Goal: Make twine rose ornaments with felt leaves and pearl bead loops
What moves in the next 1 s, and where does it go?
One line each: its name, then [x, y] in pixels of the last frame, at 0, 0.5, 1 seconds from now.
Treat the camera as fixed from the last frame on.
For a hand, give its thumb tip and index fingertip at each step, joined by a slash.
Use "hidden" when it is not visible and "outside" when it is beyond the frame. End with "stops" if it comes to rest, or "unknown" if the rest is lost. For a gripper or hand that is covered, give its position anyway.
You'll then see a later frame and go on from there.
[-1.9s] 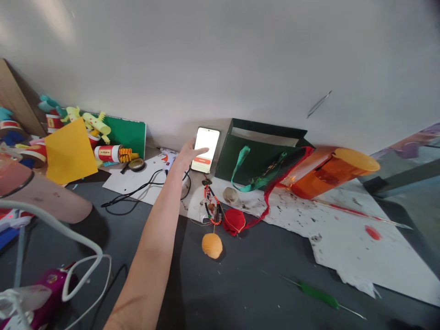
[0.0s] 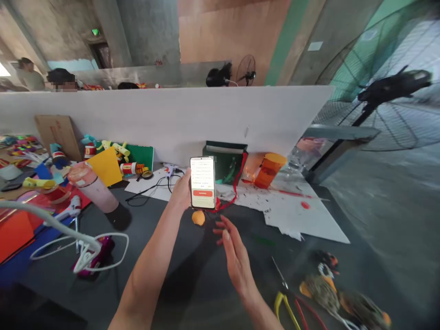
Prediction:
black smartphone with lit screen: [203, 182] [222, 224] [224, 234]
left hand: [191, 167]/[199, 170] [183, 212]/[206, 207] [192, 217]/[216, 224]
right hand: [224, 232]/[220, 221] [260, 228]/[244, 227] [260, 232]/[244, 231]

